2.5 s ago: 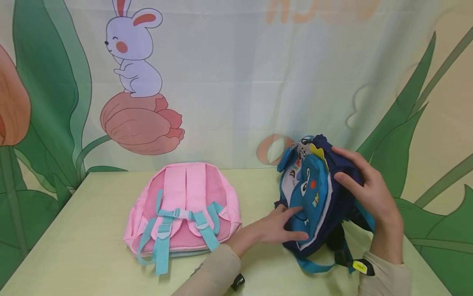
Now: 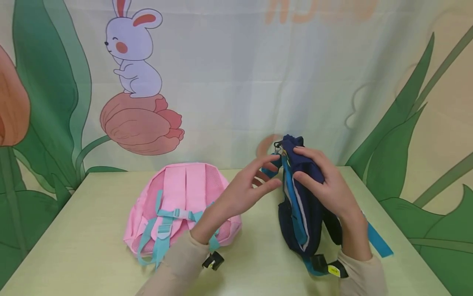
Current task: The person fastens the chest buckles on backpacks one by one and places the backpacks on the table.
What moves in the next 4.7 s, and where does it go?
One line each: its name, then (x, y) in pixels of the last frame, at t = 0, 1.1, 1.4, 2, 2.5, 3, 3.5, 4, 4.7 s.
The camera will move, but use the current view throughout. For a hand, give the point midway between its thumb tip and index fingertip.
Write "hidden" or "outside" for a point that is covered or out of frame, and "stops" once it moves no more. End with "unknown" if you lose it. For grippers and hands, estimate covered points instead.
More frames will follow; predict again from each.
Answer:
navy blue backpack with teal straps: (303, 198) (284, 197) (280, 195) (276, 196) (277, 201) (281, 204) (287, 204) (294, 205) (299, 207)
left hand: (276, 168) (255, 165) (251, 170) (240, 178) (234, 187) (236, 199) (243, 207) (257, 219) (263, 229)
right hand: (291, 160) (256, 173) (249, 177) (257, 181) (280, 181) (294, 187) (306, 195) (318, 199) (326, 203)

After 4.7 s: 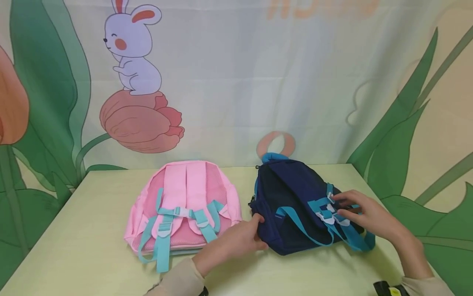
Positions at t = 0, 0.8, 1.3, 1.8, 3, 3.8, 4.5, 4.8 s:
left hand: (264, 228) (277, 208) (293, 199) (293, 196) (314, 201) (299, 199) (286, 196) (282, 191)
right hand: (327, 201) (330, 202) (329, 203) (322, 206) (323, 206) (317, 204) (307, 205) (305, 208)

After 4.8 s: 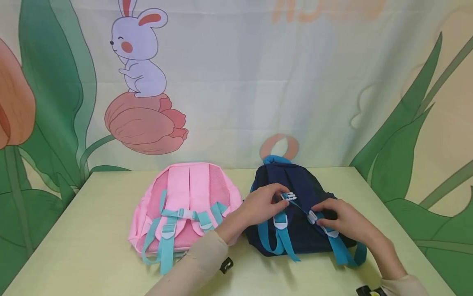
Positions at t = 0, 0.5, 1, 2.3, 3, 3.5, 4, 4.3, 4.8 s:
left hand: (285, 194) (281, 199) (281, 207) (289, 203) (292, 204) (292, 204) (291, 204) (291, 205) (284, 202)
right hand: (308, 210) (305, 212) (300, 213) (303, 204) (302, 203) (300, 203) (298, 204) stops

